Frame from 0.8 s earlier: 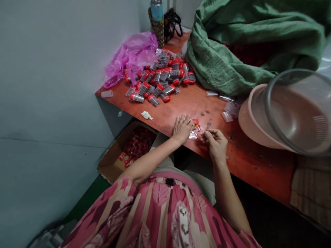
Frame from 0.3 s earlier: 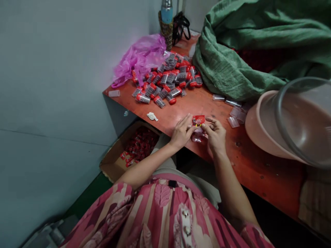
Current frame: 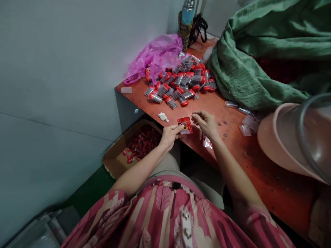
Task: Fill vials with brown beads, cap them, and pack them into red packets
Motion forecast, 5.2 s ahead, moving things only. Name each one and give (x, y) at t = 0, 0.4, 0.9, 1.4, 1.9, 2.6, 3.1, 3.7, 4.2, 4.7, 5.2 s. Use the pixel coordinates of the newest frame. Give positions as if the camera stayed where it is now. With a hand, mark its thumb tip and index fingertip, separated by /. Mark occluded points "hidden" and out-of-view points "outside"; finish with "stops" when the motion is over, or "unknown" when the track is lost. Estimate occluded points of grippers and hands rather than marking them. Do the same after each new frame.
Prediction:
red printed packet: (185, 125) (168, 125) (164, 123) (185, 125) (191, 125) (190, 125) (165, 128) hidden hidden hidden hidden
red printed packet: (207, 142) (207, 142) (207, 142) (207, 142) (207, 142) (207, 142) (207, 142) (212, 137) (216, 131) (176, 128) (162, 121)
red-capped vial of beads: (171, 103) (170, 102) (186, 124) (190, 136) (194, 135) (192, 135) (169, 133) hidden hidden hidden hidden
left hand: (185, 126)/(185, 129) (167, 126)/(168, 128) (164, 121)/(164, 124) (184, 124)/(184, 127) (196, 131)/(195, 133) (193, 132)/(193, 133) (170, 136)/(171, 135) (213, 139)/(212, 130) (212, 135)/(211, 126) (178, 128)/(177, 131) (162, 120)/(164, 122)
right hand: (193, 115)/(192, 115) (169, 101)/(171, 99) (186, 126)/(187, 123) (191, 143)/(193, 138) (196, 142)/(196, 140) (195, 141)/(197, 136) (188, 140)/(191, 137) (231, 143)/(229, 143) (217, 131)/(219, 127) (189, 98)/(192, 98) (191, 101)/(194, 96)

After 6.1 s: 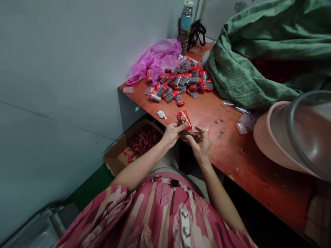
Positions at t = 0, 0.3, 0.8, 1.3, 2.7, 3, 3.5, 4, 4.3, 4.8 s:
red printed packet: (184, 120) (187, 120) (184, 119) (186, 119) (165, 138) (162, 139) (156, 143) (154, 137) (158, 137) hidden
red-capped vial of beads: (186, 132) (189, 133) (186, 130) (186, 130) (167, 147) (165, 148) (162, 153) (160, 146) (164, 145) hidden
left hand: (189, 124)/(187, 125) (190, 127)/(191, 127) (190, 125)/(189, 127) (189, 125)/(188, 126) (162, 142)/(169, 142) (162, 146)/(167, 146) (161, 148)/(167, 147) (163, 139)/(165, 140) (166, 141)/(169, 140) (151, 139)/(147, 134)
right hand: (188, 137)/(195, 128) (191, 136)/(197, 128) (189, 135)/(196, 127) (189, 135)/(195, 127) (170, 155)/(173, 150) (168, 154)/(172, 149) (165, 158)/(167, 153) (167, 150)/(167, 147) (167, 146)/(171, 143) (198, 140)/(197, 136)

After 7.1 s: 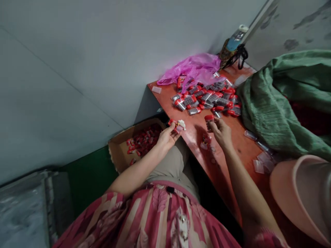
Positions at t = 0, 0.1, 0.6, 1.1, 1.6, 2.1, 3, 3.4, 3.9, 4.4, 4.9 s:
red printed packet: (175, 126) (177, 127) (187, 131) (192, 132) (194, 132) (193, 137) hidden hidden hidden hidden hidden
red printed packet: (207, 142) (207, 142) (207, 142) (207, 142) (207, 142) (207, 142) (207, 142) (209, 141) (209, 143) (198, 136) (176, 126)
red-capped vial of beads: hidden (202, 134) (195, 142) (196, 143) (197, 146) (197, 148) hidden hidden hidden hidden hidden
left hand: (174, 123)/(174, 125) (176, 124)/(176, 126) (188, 129)/(187, 131) (198, 137)/(198, 138) (199, 142)/(199, 144) (201, 145)/(199, 147) (181, 142)/(181, 140) (207, 143)/(210, 140) (208, 144)/(210, 142) (198, 137)/(194, 142) (178, 124)/(177, 127)

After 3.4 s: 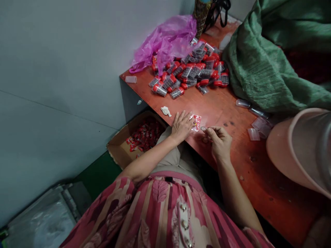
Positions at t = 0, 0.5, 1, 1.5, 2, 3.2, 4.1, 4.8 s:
red printed packet: (195, 123) (195, 125) (179, 121) (155, 116) (156, 114) (168, 112) (174, 115) (174, 117)
red-capped vial of beads: (177, 93) (177, 93) (177, 93) (175, 92) (171, 121) (176, 123) (180, 125) (179, 131)
left hand: (195, 125)/(198, 121) (195, 125)/(197, 123) (180, 121)/(179, 128) (158, 113)/(159, 116) (158, 111)/(160, 113) (174, 118)/(176, 118) (180, 122)/(179, 126) (180, 125)/(180, 127)
right hand: (208, 129)/(209, 130) (204, 124)/(205, 121) (183, 114)/(186, 111) (172, 92)/(181, 93) (173, 125)/(176, 119) (178, 129)/(183, 125) (181, 130)/(186, 127) (181, 137)/(185, 129)

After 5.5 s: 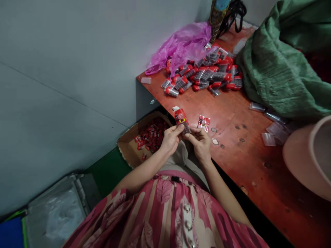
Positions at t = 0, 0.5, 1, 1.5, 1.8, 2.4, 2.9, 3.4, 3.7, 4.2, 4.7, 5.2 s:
red printed packet: (180, 118) (152, 119) hidden hidden hidden hidden hidden hidden hidden hidden hidden hidden
red printed packet: (204, 123) (204, 123) (205, 124) (208, 123) (195, 119) (162, 117) (167, 112) (179, 113) (182, 113) stops
red-capped vial of beads: (185, 128) (157, 125) hidden hidden hidden hidden hidden hidden hidden hidden hidden hidden
red-capped vial of beads: (172, 92) (172, 92) (172, 92) (172, 92) (172, 92) (171, 92) (180, 123) (186, 127) stops
left hand: (184, 126)/(186, 127) (160, 125)/(162, 126) (205, 127)/(205, 120) (205, 124)/(208, 122) (195, 120)/(196, 122) (161, 115)/(162, 119) (168, 112)/(169, 114) (182, 117)/(182, 118) (185, 118)/(186, 121) (187, 120)/(188, 123) (189, 123)/(190, 125) (187, 120)/(189, 126)
right hand: (187, 135)/(191, 130) (181, 133)/(185, 129) (217, 130)/(217, 130) (212, 123)/(216, 118) (199, 119)/(201, 114) (173, 93)/(174, 92) (179, 126)/(179, 125) (185, 130)/(188, 123) (187, 129)/(191, 124) unknown

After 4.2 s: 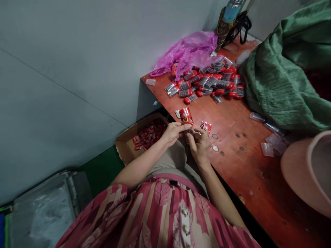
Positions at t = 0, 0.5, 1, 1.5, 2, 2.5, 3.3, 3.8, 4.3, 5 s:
red printed packet: (186, 117) (187, 119) (187, 119) (191, 121) (190, 124) (195, 120) (192, 124) (192, 126) (207, 131) (228, 132)
red-capped vial of beads: (189, 130) (189, 132) (190, 131) (192, 132) (195, 135) (194, 134) (195, 137) (195, 137) (206, 144) (228, 148)
left hand: (191, 125)/(191, 127) (192, 128)/(192, 130) (191, 124)/(192, 131) (186, 125)/(190, 130) (190, 127)/(193, 131) (195, 127)/(194, 134) (196, 129)/(192, 136) (194, 128)/(192, 127) (206, 129)/(199, 137) (226, 131)/(223, 135)

